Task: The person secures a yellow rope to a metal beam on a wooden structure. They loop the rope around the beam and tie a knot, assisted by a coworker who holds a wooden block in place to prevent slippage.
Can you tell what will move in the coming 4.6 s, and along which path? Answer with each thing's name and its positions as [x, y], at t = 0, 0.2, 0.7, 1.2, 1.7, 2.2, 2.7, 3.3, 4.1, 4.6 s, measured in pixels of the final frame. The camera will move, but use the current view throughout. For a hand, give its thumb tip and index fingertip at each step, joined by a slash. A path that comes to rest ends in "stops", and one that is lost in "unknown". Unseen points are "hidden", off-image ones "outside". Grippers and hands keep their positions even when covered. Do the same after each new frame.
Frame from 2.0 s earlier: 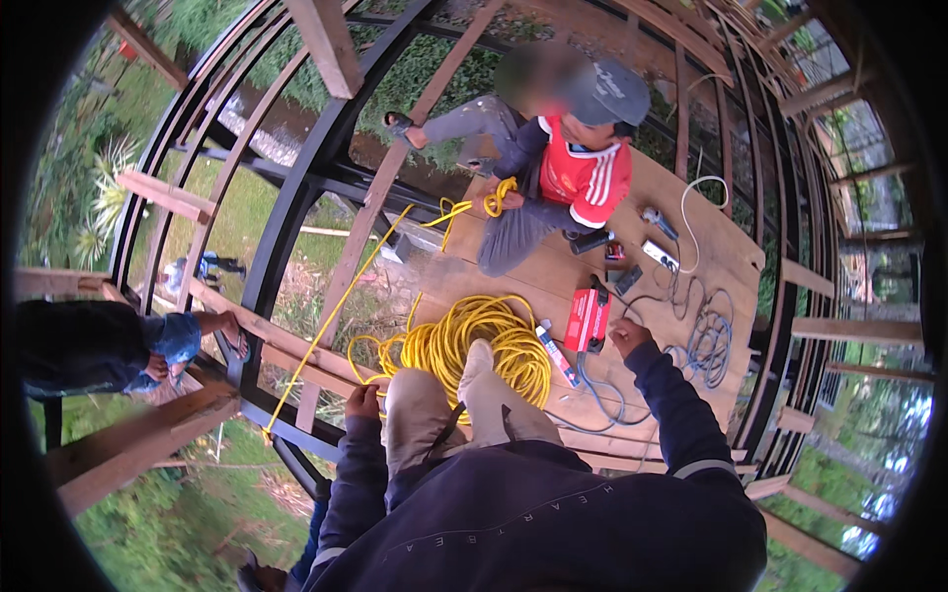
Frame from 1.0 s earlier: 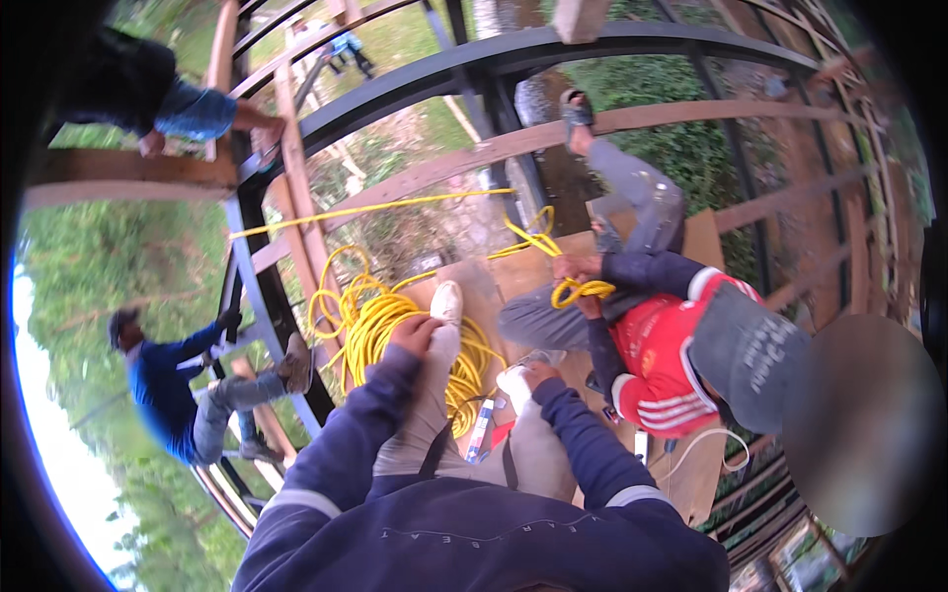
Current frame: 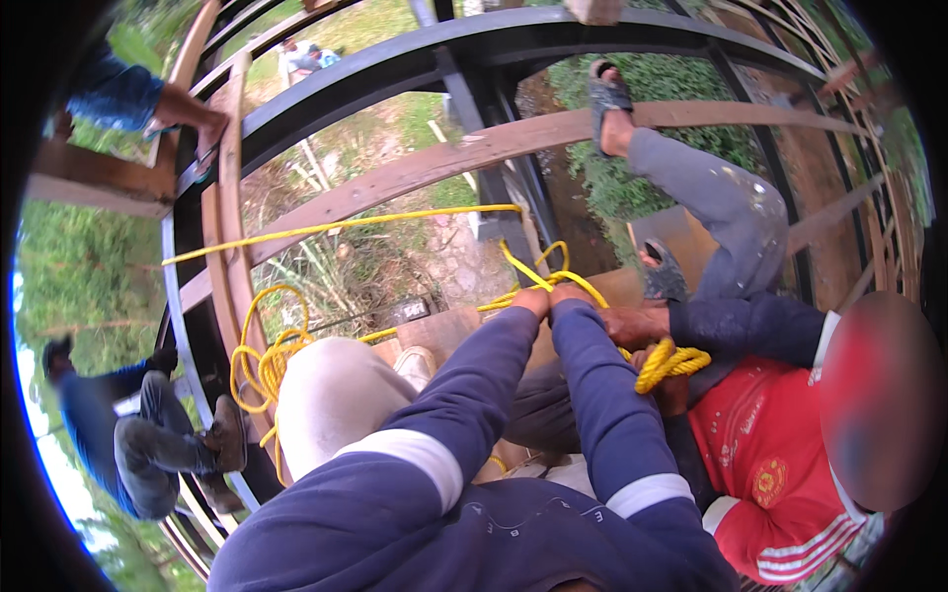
left hand: [543, 296]/[542, 296] [549, 291]/[547, 292] [559, 293]/[556, 294] [556, 293]/[555, 294] [546, 294]/[542, 295] [537, 296]/[528, 300] [535, 296]/[526, 301] [529, 307]/[520, 309] stops

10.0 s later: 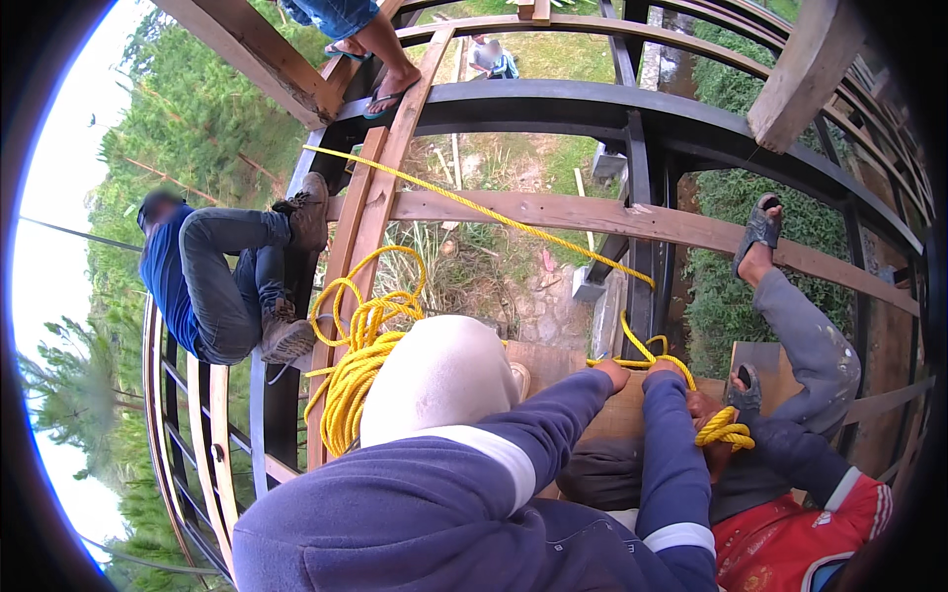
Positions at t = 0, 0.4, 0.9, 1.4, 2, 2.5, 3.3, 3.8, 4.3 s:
yellow rope: [644, 352] [644, 349] [643, 346] [648, 353] [647, 351] [649, 346] [644, 340] [639, 330] [632, 326]
left hand: [627, 372]/[617, 374] [633, 378]/[624, 376] [627, 371]/[617, 373] [622, 378]/[616, 379] [625, 372]/[615, 373] [628, 372]/[620, 376] [621, 375]/[611, 377] [616, 373]/[608, 375] [615, 339]/[615, 334]
right hand: [657, 368]/[660, 369] [652, 366]/[656, 367] [654, 359]/[657, 362] [661, 364]/[664, 368] [661, 364]/[664, 367] [662, 361]/[665, 365] [654, 356]/[660, 355] [645, 347]/[654, 340] [637, 347]/[647, 340]

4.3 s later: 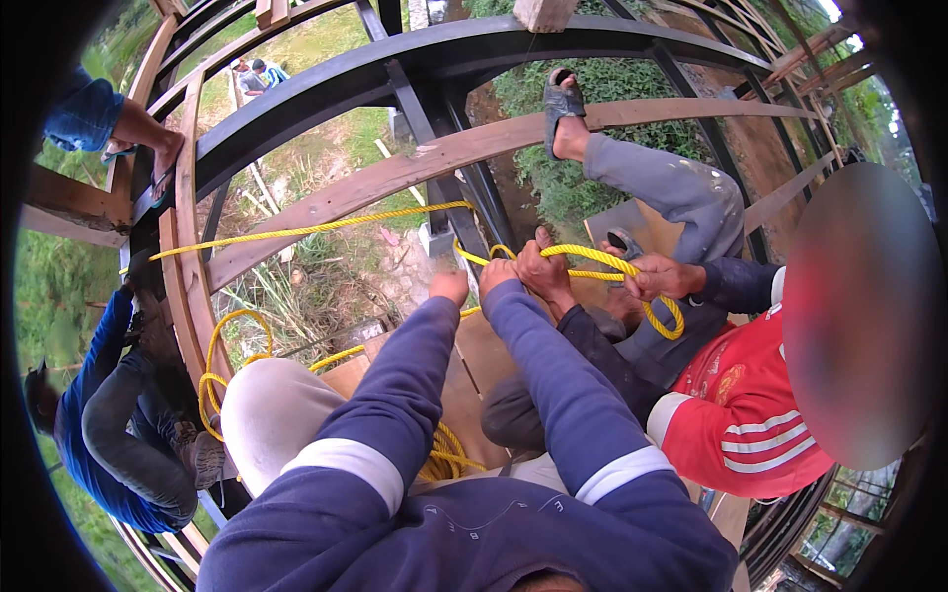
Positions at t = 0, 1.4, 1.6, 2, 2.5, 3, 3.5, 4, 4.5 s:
left hand: [470, 281]/[468, 276] [513, 257]/[522, 264] [520, 265]/[528, 268] [500, 254]/[502, 258] [495, 260]/[501, 270] [505, 293]/[496, 284] [494, 288]/[494, 286] [497, 303]/[499, 288] [503, 294]/[497, 290]
right hand: [494, 277]/[501, 266] [539, 293]/[550, 281] [545, 289]/[553, 280] [541, 272]/[551, 273] [543, 268]/[552, 269] [539, 263]/[548, 265] [531, 261]/[541, 262] [543, 258]/[549, 256] [532, 259]/[542, 255]

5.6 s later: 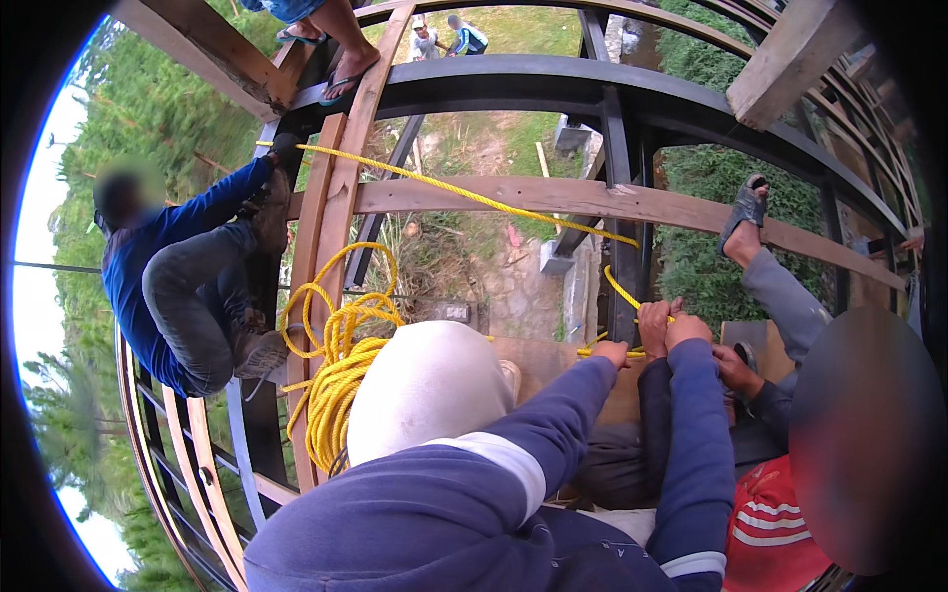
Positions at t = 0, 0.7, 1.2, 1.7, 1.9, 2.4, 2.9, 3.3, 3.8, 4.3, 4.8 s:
left hand: [628, 363]/[621, 353] [623, 365]/[616, 355] [619, 365]/[611, 355] [606, 380]/[600, 388] [601, 378]/[595, 388] stops

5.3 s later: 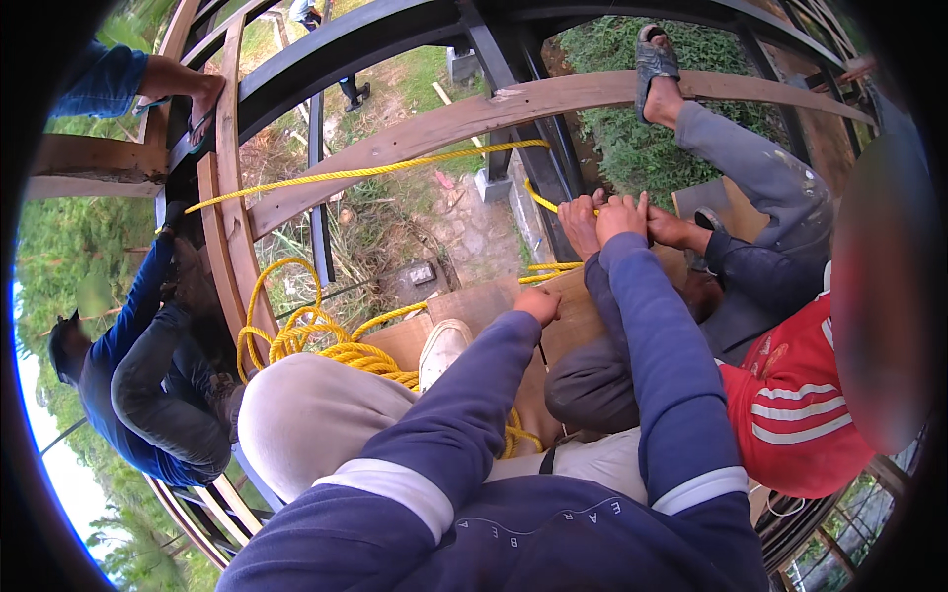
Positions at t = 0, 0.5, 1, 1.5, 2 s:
yellow rope: [548, 204] [549, 200] [564, 199] [560, 201] [588, 195]
left hand: [557, 298]/[552, 307] [554, 296]/[548, 307] [555, 293]/[552, 306] [551, 294]/[550, 308] [563, 357]/[556, 357]
right hand: [608, 213]/[610, 214] [611, 210]/[613, 201] [598, 203]/[599, 204] [585, 206]/[586, 205] [492, 283]/[487, 268]

